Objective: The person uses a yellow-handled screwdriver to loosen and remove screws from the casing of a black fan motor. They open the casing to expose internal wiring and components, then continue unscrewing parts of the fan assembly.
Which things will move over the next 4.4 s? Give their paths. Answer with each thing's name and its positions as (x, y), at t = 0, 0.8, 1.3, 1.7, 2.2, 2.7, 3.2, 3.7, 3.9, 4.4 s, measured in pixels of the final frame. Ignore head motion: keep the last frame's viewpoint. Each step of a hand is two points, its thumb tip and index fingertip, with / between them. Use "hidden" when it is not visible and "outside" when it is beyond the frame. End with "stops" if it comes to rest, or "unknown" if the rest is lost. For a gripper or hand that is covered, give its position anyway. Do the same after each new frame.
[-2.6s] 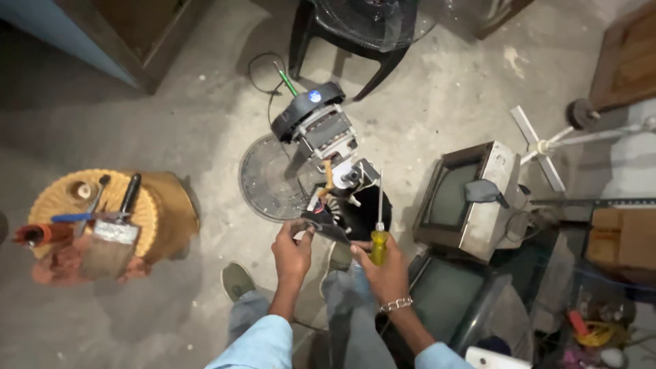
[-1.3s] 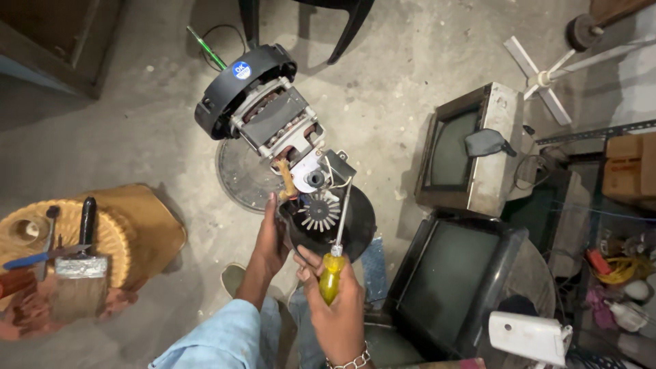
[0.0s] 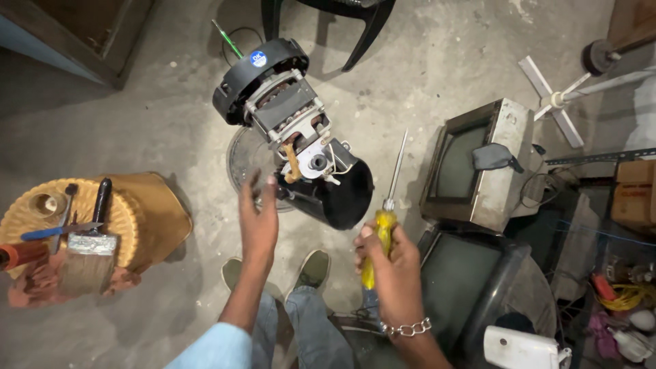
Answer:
yellow-handled screwdriver: (387, 213) (375, 197) (373, 126) (376, 116) (379, 112) (348, 87) (332, 98) (335, 155) (356, 156) (380, 176)
left hand: (273, 175)/(261, 166) (315, 160)/(305, 151) (312, 164)/(283, 153) (260, 110)/(244, 79) (251, 112)/(240, 85) (250, 117)/(242, 81) (239, 123)/(229, 70) (221, 102)/(223, 68) (229, 110)/(223, 70) (272, 121)/(205, 93)
right hand: (366, 233)/(365, 231) (394, 232)/(398, 192) (343, 164)/(356, 139) (355, 152)/(369, 134) (356, 143)/(370, 124) (330, 136)/(333, 116) (324, 141)/(322, 125) (324, 191)/(342, 155) (347, 189)/(363, 154) (390, 202)/(388, 170)

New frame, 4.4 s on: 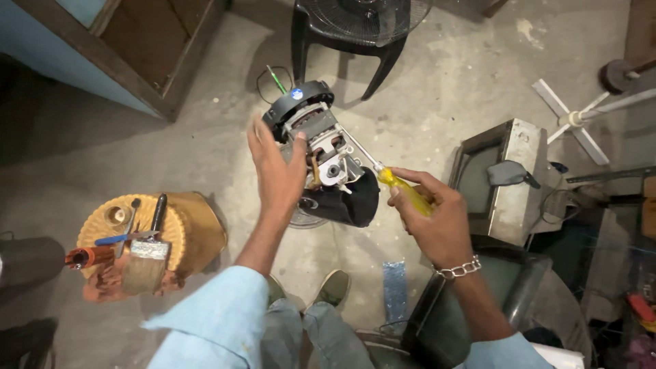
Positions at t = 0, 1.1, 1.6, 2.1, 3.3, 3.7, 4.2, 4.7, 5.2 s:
yellow-handled screwdriver: (383, 172) (377, 183) (375, 185) (374, 194) (372, 194) (372, 193) (382, 187) (384, 187) (377, 171)
left hand: (303, 136)/(255, 118) (310, 101)/(252, 106) (309, 100)/(254, 106) (310, 106)/(254, 111) (312, 109)/(254, 113) (314, 108)/(254, 114) (315, 109)/(252, 118) (315, 108)/(252, 120) (288, 138)/(273, 147)
right hand: (392, 191)/(390, 169) (395, 202)/(389, 191) (390, 204)/(385, 194) (388, 213)/(383, 202) (397, 204)/(370, 207) (385, 206)/(370, 202) (384, 209)/(394, 180) (391, 206)/(399, 182) (361, 189)/(369, 173)

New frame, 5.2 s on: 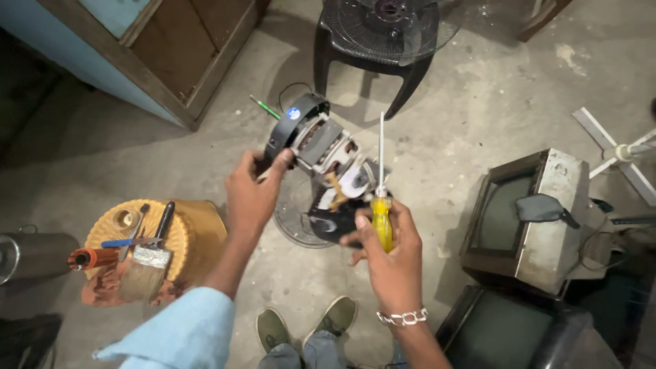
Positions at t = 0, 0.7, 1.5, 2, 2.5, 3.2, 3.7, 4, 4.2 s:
yellow-handled screwdriver: (381, 200) (360, 134) (360, 123) (355, 134) (343, 163) (347, 177) (339, 222) (320, 216) (306, 220)
fan motor with black faceplate: (316, 139) (313, 119) (296, 115) (298, 131) (292, 156) (284, 156) (281, 165) (291, 158) (289, 156)
left hand: (286, 155)/(272, 164) (274, 173)/(259, 163) (272, 129)/(264, 93) (271, 125)/(279, 104) (263, 131)/(277, 111) (267, 130)/(267, 115) (299, 189)/(271, 142) (298, 166)/(276, 134) (298, 166)/(276, 134)
right hand: (360, 219)/(372, 201) (338, 160)/(362, 132) (332, 148)/(365, 122) (328, 151)/(360, 131) (318, 171)/(347, 158) (332, 187)/(359, 179) (334, 246)/(341, 237) (315, 243)/(320, 231) (302, 241)/(309, 235)

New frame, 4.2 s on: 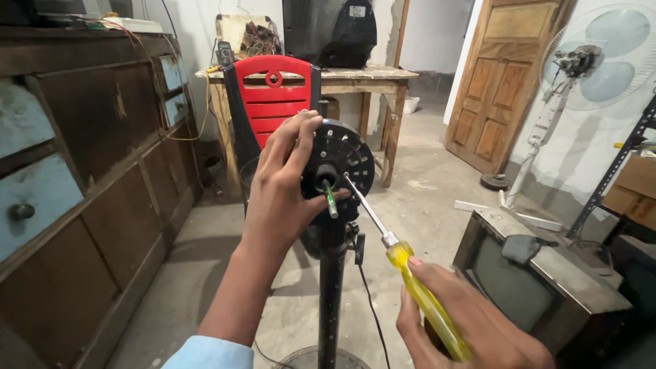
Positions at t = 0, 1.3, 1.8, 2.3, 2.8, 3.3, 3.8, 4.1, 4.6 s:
yellow-handled screwdriver: (396, 249) (392, 221) (396, 218) (387, 205) (384, 201) (401, 222) (399, 210) (404, 215) (401, 210)
right hand: (410, 299)/(417, 261) (381, 233)/(400, 256) (395, 240)/(410, 232) (403, 237)/(399, 209) (428, 246)/(417, 209) (428, 255)/(404, 228) (409, 238)/(428, 218) (439, 253)/(432, 213) (407, 223)/(422, 206)

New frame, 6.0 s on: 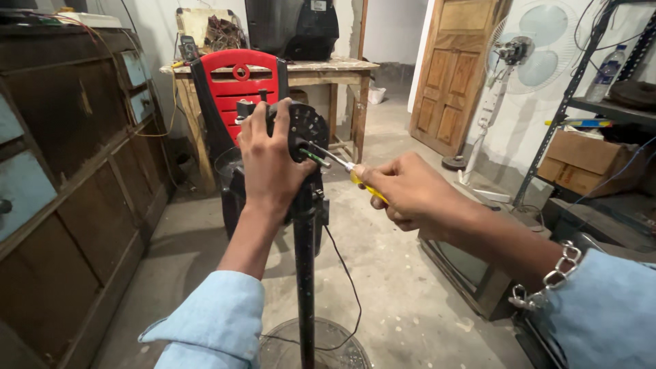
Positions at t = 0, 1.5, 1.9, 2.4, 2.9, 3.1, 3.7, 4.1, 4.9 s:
yellow-handled screwdriver: (356, 172) (349, 172) (355, 166) (366, 160) (357, 162) (357, 160) (362, 168) (359, 168) (370, 180)
fan motor with black faceplate: (302, 138) (300, 136) (301, 134) (304, 135) (302, 135) (297, 132) (283, 140) (286, 141) (303, 143)
left hand: (311, 159)/(283, 99) (310, 159)/(280, 100) (310, 161)/(285, 96) (313, 160)/(288, 96) (310, 161)/(286, 96) (307, 159)/(283, 94) (346, 166)/(353, 148) (354, 158)/(353, 158) (331, 151)/(261, 106)
right hand: (358, 169)/(362, 192) (372, 202)/(352, 174) (368, 190)/(369, 172) (374, 155)/(383, 156) (376, 176)/(369, 155) (381, 175)/(367, 153) (371, 181)/(367, 167) (375, 180)/(371, 175) (382, 197)/(379, 175)

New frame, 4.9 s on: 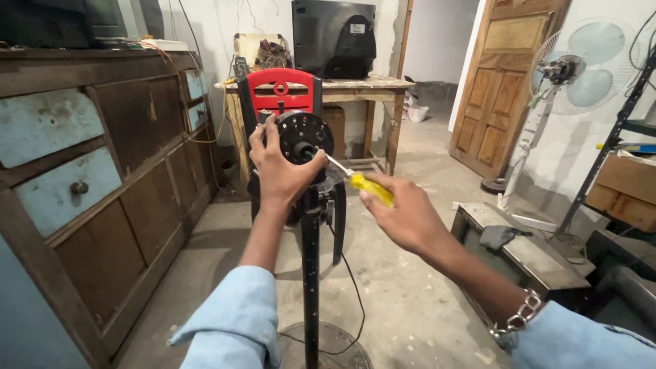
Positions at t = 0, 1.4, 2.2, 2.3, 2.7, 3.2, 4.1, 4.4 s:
yellow-handled screwdriver: (356, 179) (342, 178) (340, 169) (338, 169) (331, 161) (345, 168) (331, 160) (342, 161)
fan motor with black faceplate: (302, 145) (298, 147) stops
left hand: (326, 153)/(269, 112) (276, 129)/(281, 127) (278, 130)/(281, 125) stops
right hand: (363, 194)/(366, 176) (353, 184)/(352, 195) (340, 177)/(346, 172) (351, 186)/(354, 169) (340, 178)/(349, 158) (344, 167)/(353, 166) (328, 179)/(351, 162) (342, 159)/(367, 170)

